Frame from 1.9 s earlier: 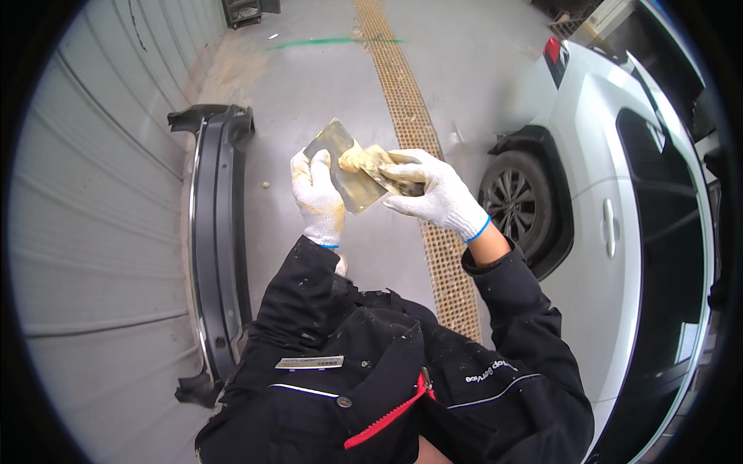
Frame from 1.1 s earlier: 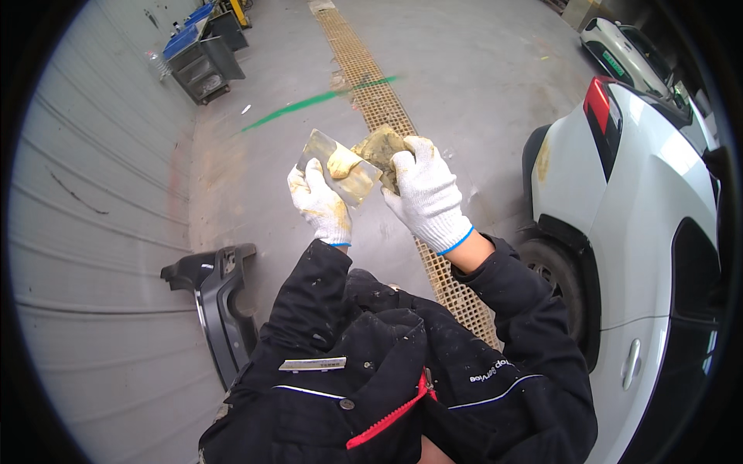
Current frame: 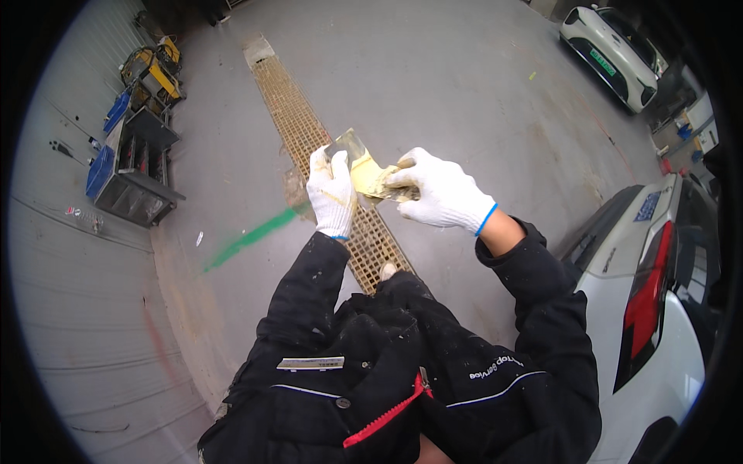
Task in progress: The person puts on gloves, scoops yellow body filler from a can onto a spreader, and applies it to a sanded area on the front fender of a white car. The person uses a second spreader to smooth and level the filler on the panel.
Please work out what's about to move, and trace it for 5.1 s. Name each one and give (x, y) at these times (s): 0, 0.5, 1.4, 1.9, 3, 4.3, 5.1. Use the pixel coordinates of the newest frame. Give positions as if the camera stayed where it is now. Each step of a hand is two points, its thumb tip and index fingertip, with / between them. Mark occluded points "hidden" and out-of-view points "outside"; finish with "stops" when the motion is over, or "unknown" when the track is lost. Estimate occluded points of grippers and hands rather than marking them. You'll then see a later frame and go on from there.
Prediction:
shiny metal spreader: (358, 166) (398, 17) outside outside outside outside outside
yellow filler-crusted spreader: (397, 184) (425, 20) outside outside outside outside outside
left hand: (342, 150)/(339, 142) (392, 10)/(388, 9) outside outside outside outside outside
right hand: (402, 195)/(390, 173) (426, 23)/(425, 20) outside outside outside outside outside

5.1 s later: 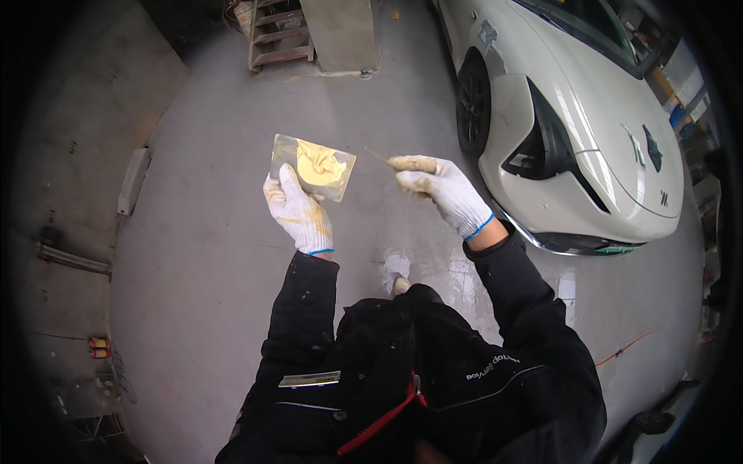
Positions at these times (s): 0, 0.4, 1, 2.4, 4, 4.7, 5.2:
shiny metal spreader: (312, 167) (330, 53) (302, 9) outside outside stops
yellow filler-crusted spreader: (391, 165) (362, 61) (314, 5) outside outside outside outside
left hand: (286, 167)/(285, 162) (326, 62)/(319, 53) (296, 7)/(294, 7) outside outside stops
right hand: (404, 174)/(392, 164) (375, 44)/(355, 52) (316, 6)/(316, 4) outside outside outside outside

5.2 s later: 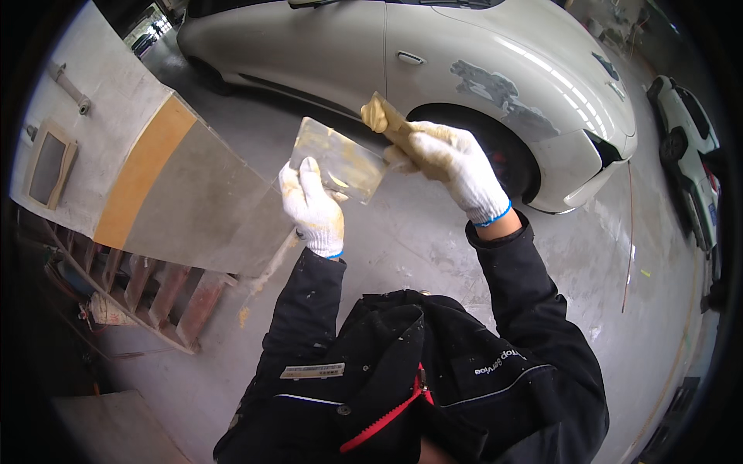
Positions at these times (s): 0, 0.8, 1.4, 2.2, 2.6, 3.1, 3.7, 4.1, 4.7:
shiny metal spreader: (338, 160) (354, 170) (340, 123) (370, 152) (387, 162) (350, 132) (366, 167) (381, 155) (370, 125)
yellow filler-crusted spreader: (404, 135) (400, 186) (410, 171) (415, 170) (431, 153) (418, 180) (431, 160) (410, 170) (457, 153)
left hand: (312, 160)/(315, 151) (337, 151)/(335, 146) (315, 137)/(310, 125) (351, 145)/(342, 135) (359, 146)/(354, 139) (329, 148)/(317, 136) (340, 154)/(339, 145) (362, 144)/(356, 132) (338, 123)/(335, 119)
right hand: (416, 145)/(396, 138) (404, 198)/(398, 177) (435, 150)/(392, 153) (422, 189)/(420, 165) (430, 182)/(426, 158) (447, 155)/(408, 158) (427, 184)/(430, 152) (419, 194)/(418, 166) (473, 160)/(450, 145)

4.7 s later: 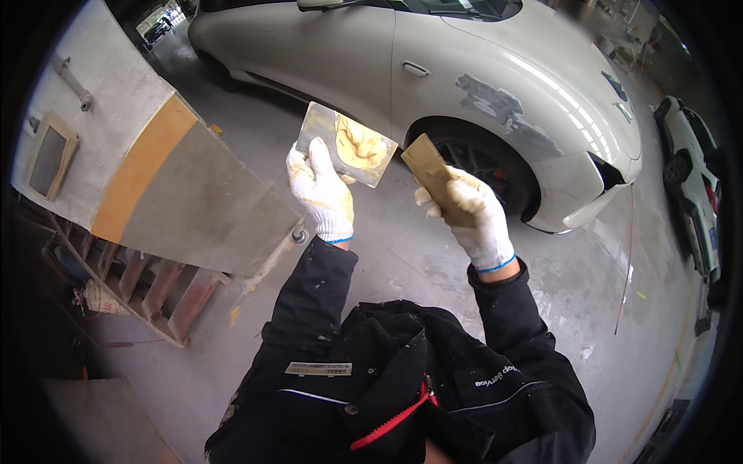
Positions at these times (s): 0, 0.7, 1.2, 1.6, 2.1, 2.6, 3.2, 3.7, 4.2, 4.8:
shiny metal spreader: (347, 144) (328, 136) (326, 137) (327, 139) (380, 192) (340, 170) (344, 174) (391, 139) (360, 91) (406, 45)
yellow filler-crusted spreader: (437, 176) (387, 155) (382, 145) (378, 150) (399, 136) (385, 190) (413, 189) (443, 149) (413, 107) (415, 62)
left hand: (313, 142)/(312, 136) (306, 136)/(297, 129) (310, 137)/(302, 129) (312, 141)/(301, 130) (349, 170)/(356, 157) (320, 167)/(315, 158) (313, 161)/(316, 155) (384, 149)/(376, 135) (347, 79)/(352, 80) (397, 43)/(398, 41)
right hand: (453, 186)/(431, 167) (393, 192)/(384, 166) (385, 180)/(379, 152) (382, 186)/(377, 158) (404, 167)/(405, 129) (395, 209)/(389, 186) (407, 204)/(406, 180) (466, 133)/(429, 136) (417, 118)/(418, 99) (416, 75)/(409, 58)

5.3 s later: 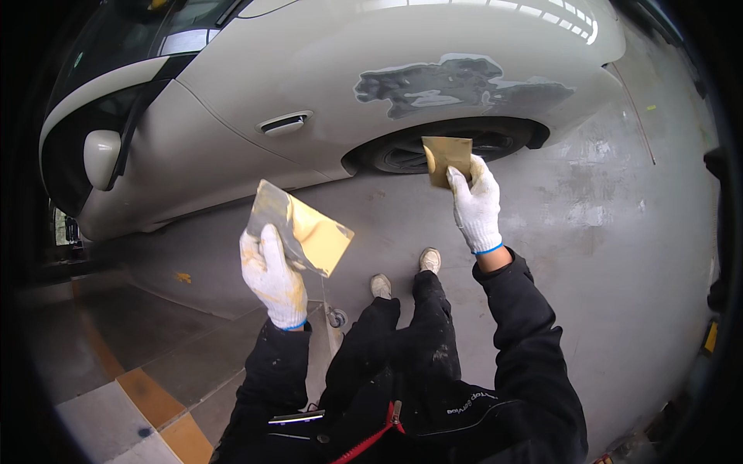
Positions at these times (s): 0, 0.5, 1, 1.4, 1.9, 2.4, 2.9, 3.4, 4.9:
shiny metal spreader: (298, 229) (305, 217) (309, 215) (314, 210) (320, 195) (342, 153) (335, 139) (294, 145) (322, 162)
yellow filler-crusted spreader: (448, 161) (363, 86) (367, 92) (364, 109) (358, 99) (394, 125) (396, 155) (366, 110) (360, 100)
left hand: (267, 231)/(267, 217) (285, 215)/(287, 208) (292, 211)/(296, 206) (298, 206)/(303, 201) (304, 189)/(310, 187) (323, 152)/(328, 147) (319, 140)/(321, 135) (274, 146)/(278, 141) (305, 162)/(309, 155)
right hand: (449, 169)/(449, 154) (366, 104)/(351, 88) (370, 104)/(357, 90) (368, 124)/(355, 111) (364, 113)/(348, 100) (397, 133)/(387, 121) (402, 162)/(388, 148) (372, 120)/(354, 107) (365, 110)/(347, 101)

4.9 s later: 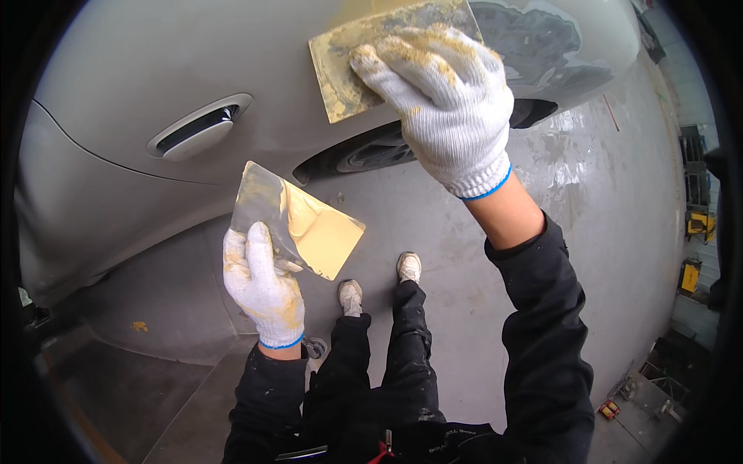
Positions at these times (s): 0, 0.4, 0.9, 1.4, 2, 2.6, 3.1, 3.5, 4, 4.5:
shiny metal spreader: (296, 220) (313, 218) (317, 223) (328, 216) (347, 216) (336, 227) (361, 182) (384, 158) (348, 218) (379, 198)
yellow filler-crusted spreader: (395, 60) (404, 119) (478, 40) (433, 88) (480, 97) (420, 92) (480, 144) (460, 251) (546, 28) (476, 108)
left hand: (258, 231)/(261, 208) (282, 225)/(283, 207) (280, 232)/(289, 216) (293, 220)/(298, 204) (315, 221)/(319, 206) (300, 234)/(308, 218) (326, 187)/(329, 181) (335, 177)/(338, 154) (294, 231)/(296, 206) (351, 206)/(349, 185)
right hand: (402, 88)/(361, 62) (401, 144)/(383, 127) (487, 65)/(466, 31) (432, 105)/(415, 92) (479, 115)/(462, 90) (421, 120)/(394, 100) (480, 167)/(468, 143) (475, 273)/(444, 273) (564, 54)/(544, 20) (465, 123)/(464, 114)

